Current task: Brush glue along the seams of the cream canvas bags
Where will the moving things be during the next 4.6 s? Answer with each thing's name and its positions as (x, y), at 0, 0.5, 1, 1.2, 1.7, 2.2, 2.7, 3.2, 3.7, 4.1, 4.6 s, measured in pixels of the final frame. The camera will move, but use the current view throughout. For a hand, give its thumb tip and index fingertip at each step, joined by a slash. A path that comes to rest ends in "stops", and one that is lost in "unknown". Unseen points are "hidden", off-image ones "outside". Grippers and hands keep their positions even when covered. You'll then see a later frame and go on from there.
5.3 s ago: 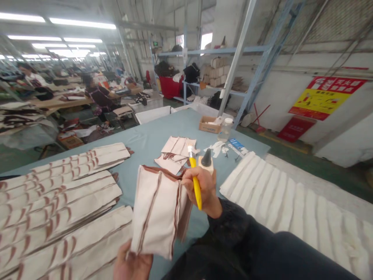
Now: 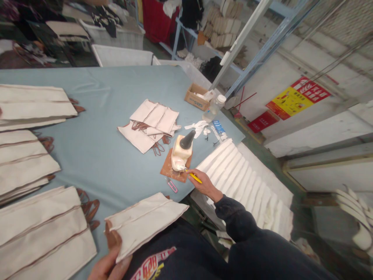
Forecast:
cream canvas bag with brown trim: hidden hidden hidden (140, 215) (108, 220) (59, 276) outside (75, 276) outside outside (92, 275)
yellow-handled glue brush: (192, 176) (192, 176) (190, 176) (192, 182) (192, 185) outside (46, 278) (87, 261) outside outside outside
right hand: (189, 176)/(185, 173) (188, 176)/(185, 175) (190, 179)/(184, 176) (190, 184)/(185, 182) (196, 175)/(184, 182) unknown

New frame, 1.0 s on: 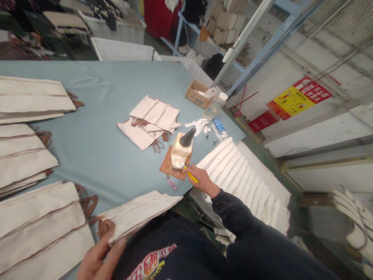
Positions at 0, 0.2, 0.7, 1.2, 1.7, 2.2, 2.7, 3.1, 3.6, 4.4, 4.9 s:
cream canvas bag with brown trim: hidden (138, 212) (106, 216) (54, 273) outside (71, 273) outside outside (89, 272) outside (100, 254)
yellow-handled glue brush: (189, 174) (191, 180) (193, 183) hidden (38, 277) (83, 259) outside outside outside outside (167, 258)
right hand: (189, 177)/(184, 174) (189, 182)/(184, 180) (197, 173)/(185, 180) unknown

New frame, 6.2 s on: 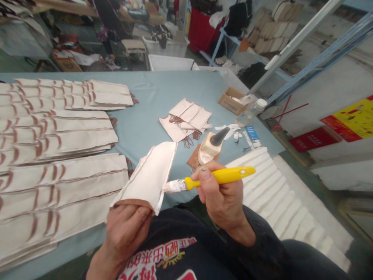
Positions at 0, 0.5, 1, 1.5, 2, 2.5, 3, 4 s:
cream canvas bag with brown trim: (148, 179) (144, 180) (144, 181) (158, 189) (155, 193) (154, 189) (155, 195) (151, 186)
yellow-handled glue brush: (209, 179) (193, 192) (173, 196) (184, 148) (179, 156) (189, 161) (180, 166) (175, 164)
left hand: (145, 205)/(151, 218) (136, 208)/(142, 222) (133, 209)/(141, 221) (145, 213)/(151, 232) (142, 222)/(149, 205) (136, 188)/(127, 194) (136, 192)/(128, 198) (135, 188)/(124, 197)
right hand: (195, 171)/(188, 181) (184, 182)/(175, 198) (177, 173)/(172, 194) (177, 149)/(169, 147) (175, 158)/(166, 155) (189, 164)/(177, 158) (168, 167)/(160, 174) (162, 164)/(154, 168)

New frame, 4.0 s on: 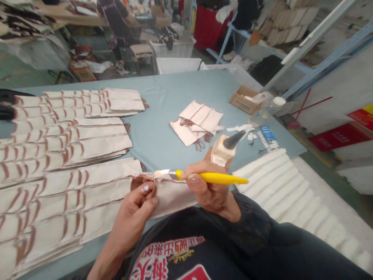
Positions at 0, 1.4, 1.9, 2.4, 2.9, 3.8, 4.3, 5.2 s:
cream canvas bag with brown trim: (172, 195) (169, 184) (154, 173) (155, 173) (164, 172) (153, 172) (170, 174) (176, 208)
yellow-handled glue brush: (200, 177) (188, 164) (202, 156) (201, 160) (199, 173) (171, 154) (184, 135) (207, 180)
left hand: (158, 197)/(147, 206) (158, 186)/(151, 196) (154, 184)/(157, 196) (158, 188)/(163, 200) (164, 187)/(167, 201) unknown
right hand: (188, 177)/(179, 181) (184, 162)/(176, 168) (204, 145)/(191, 157) (195, 147)/(191, 167) (199, 162)/(192, 178) (169, 152)/(162, 156) (180, 136)/(171, 138) (206, 175)/(188, 181)

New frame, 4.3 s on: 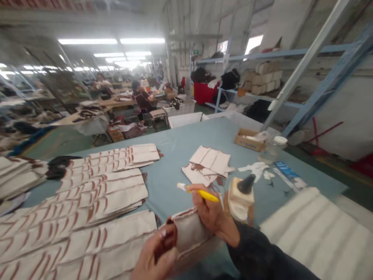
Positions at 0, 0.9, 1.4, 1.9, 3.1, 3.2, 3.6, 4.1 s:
cream canvas bag with brown trim: (189, 236) outside outside (199, 270) (175, 236) (176, 236) (182, 241) (187, 247)
yellow-handled glue brush: (198, 192) (223, 245) (238, 263) (258, 267) (212, 245) (213, 228) (222, 245) (236, 231)
right hand: (195, 194)/(187, 195) (219, 240)/(206, 245) (226, 258)/(210, 259) (252, 249)/(233, 256) (202, 231)/(197, 247) (207, 221)/(202, 236) (208, 236)/(206, 254) (232, 218)/(227, 236)

